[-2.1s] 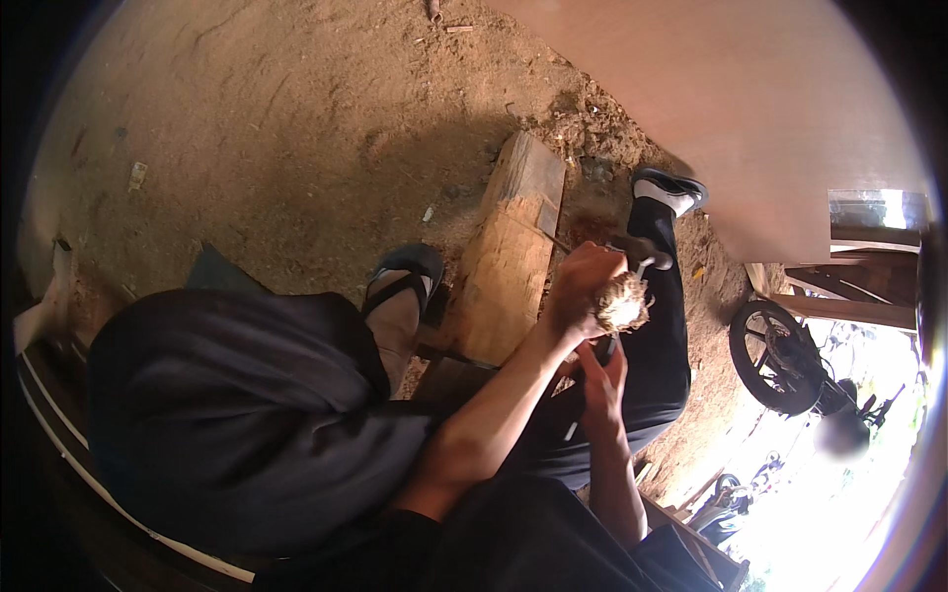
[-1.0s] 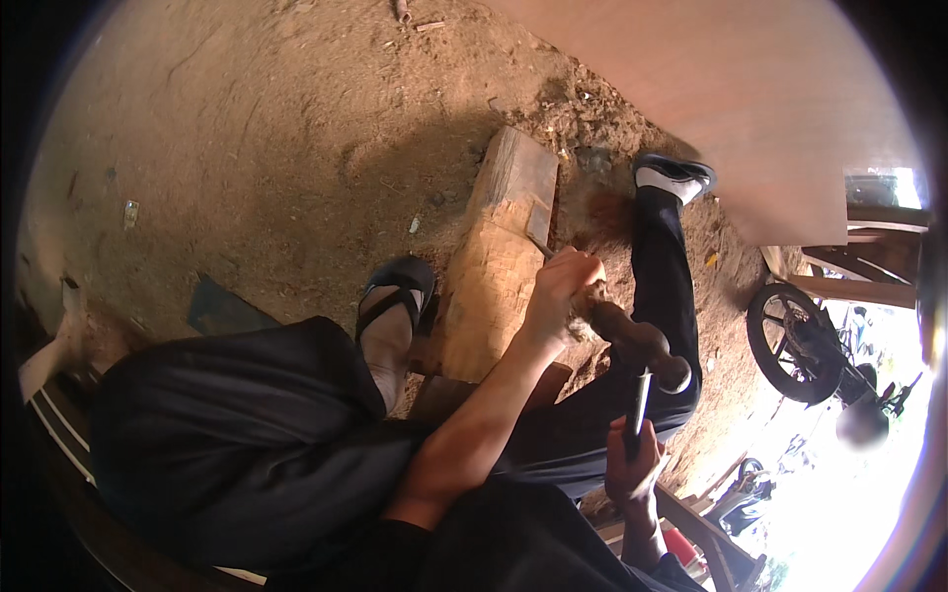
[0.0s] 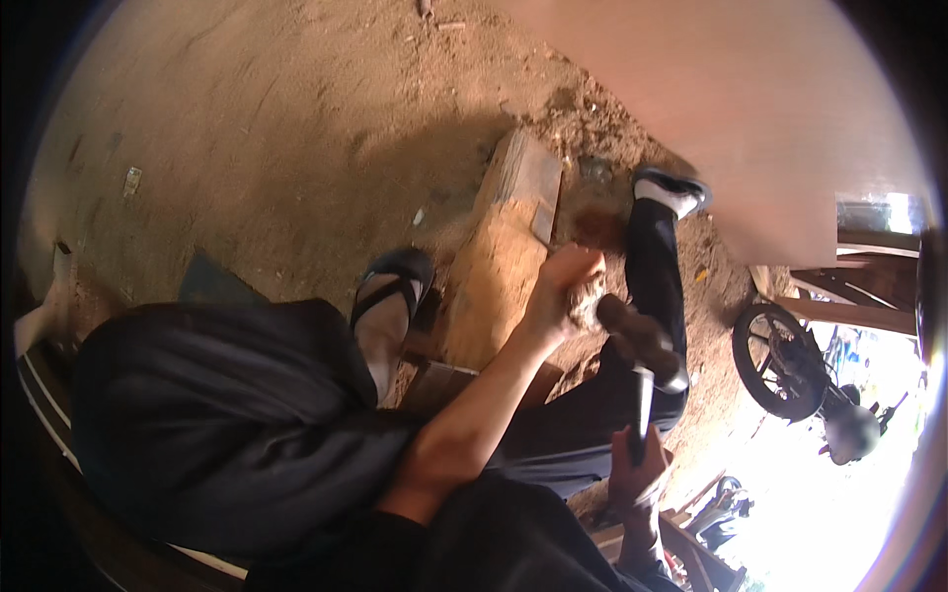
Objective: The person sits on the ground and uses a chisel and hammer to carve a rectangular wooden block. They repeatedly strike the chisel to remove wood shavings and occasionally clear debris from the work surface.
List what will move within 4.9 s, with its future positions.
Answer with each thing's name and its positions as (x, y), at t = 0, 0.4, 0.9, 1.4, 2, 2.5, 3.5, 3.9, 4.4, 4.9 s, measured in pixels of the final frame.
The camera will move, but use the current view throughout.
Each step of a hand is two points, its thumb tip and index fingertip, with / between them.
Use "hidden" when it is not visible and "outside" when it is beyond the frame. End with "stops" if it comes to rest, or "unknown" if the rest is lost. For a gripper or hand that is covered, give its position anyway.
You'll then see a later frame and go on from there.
ball-peen hammer with black grip: (643, 385) (685, 437) (633, 377) (705, 423) (711, 411) (666, 401) (654, 304) (580, 289) (573, 286) (572, 285)
chisel with frayed wooden handle: (575, 284) (581, 288) (573, 286) (578, 278) (580, 281) (583, 278) (577, 280) (547, 253) (542, 308) (547, 313)
left hand: (609, 286)/(594, 283) (614, 291)/(600, 284) (609, 294)/(597, 289) (607, 291)/(600, 278) (609, 294)/(600, 282) (616, 294)/(604, 275) (611, 277)/(600, 274) (587, 267)/(577, 249) (555, 308)/(563, 285) (554, 311)/(569, 292)
right hand: (617, 435)/(625, 430) (620, 435)/(626, 436) (617, 424)/(622, 434) (640, 434)/(639, 439) (648, 435)/(643, 439) (614, 423)/(620, 426) (626, 325)/(621, 344) (562, 288)/(564, 298) (555, 285)/(556, 296) (554, 288)/(554, 297)

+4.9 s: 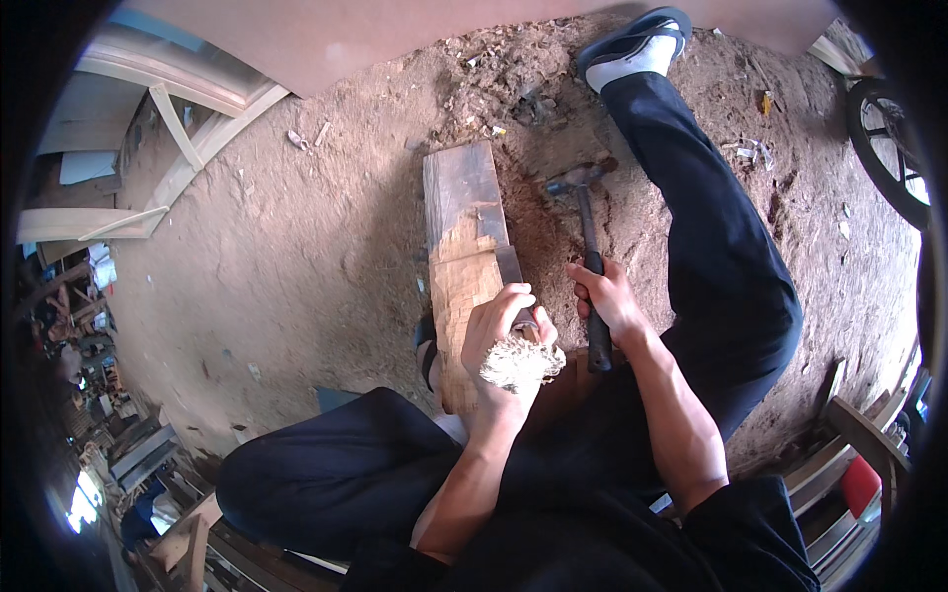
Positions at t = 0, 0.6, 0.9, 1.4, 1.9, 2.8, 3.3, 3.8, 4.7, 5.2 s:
ball-peen hammer with black grip: (591, 249) (592, 247) (591, 248) (591, 251) (589, 250) (577, 247) (582, 259) (555, 211) (558, 209) (550, 208)
chisel with frayed wooden handle: (518, 329) (500, 317) (504, 317) (447, 281) (448, 259) (471, 256) (474, 272) (482, 281) (526, 244) (531, 241)
left hand: (540, 315)/(525, 296) (519, 291)/(511, 275) (521, 293)/(513, 277) (482, 260)/(479, 249) (485, 242)/(480, 239) (498, 250)/(493, 244) (504, 261)/(496, 253) (509, 262)/(501, 262) (478, 374)/(463, 342) outside
right hand: (570, 266)/(580, 273) (574, 268)/(579, 277) (573, 270)/(579, 278) (572, 274)/(579, 280) (567, 271)/(576, 281) (562, 260)/(564, 260) (557, 273)/(568, 267) (513, 283)/(538, 235) (526, 259)/(549, 216) (510, 264)/(518, 243)

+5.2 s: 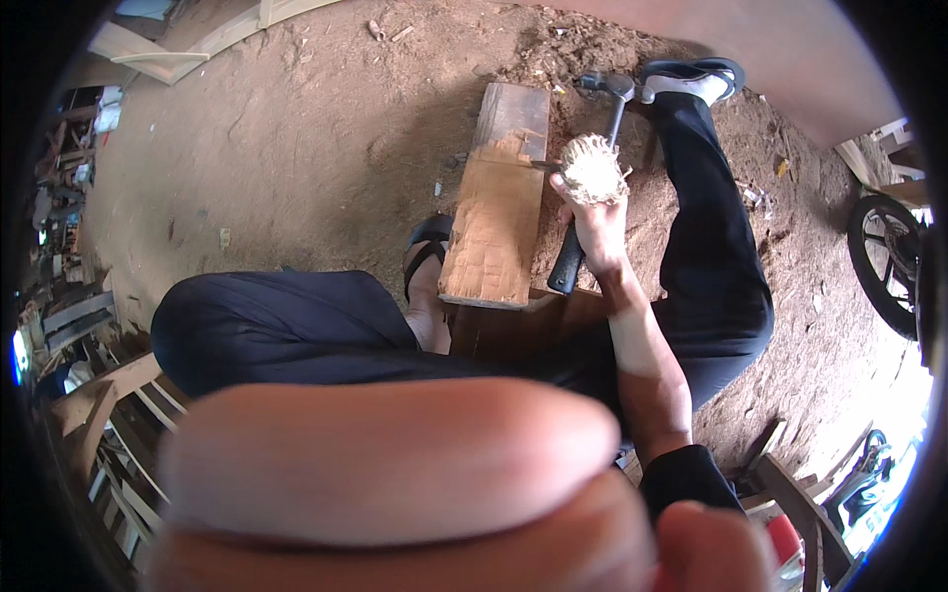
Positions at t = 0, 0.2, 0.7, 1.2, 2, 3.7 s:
ball-peen hammer with black grip: (607, 148) (634, 151) (617, 157) (618, 152) (615, 167) (665, 306)
chisel with frayed wooden handle: (581, 169) (602, 174) (588, 188) (601, 191) (552, 214) (573, 198)
right hand: (557, 179)/(567, 168) (581, 178)/(592, 168) (584, 184)/(591, 167) (582, 185)/(584, 171) (590, 198)/(597, 193) (644, 377)/(649, 362)

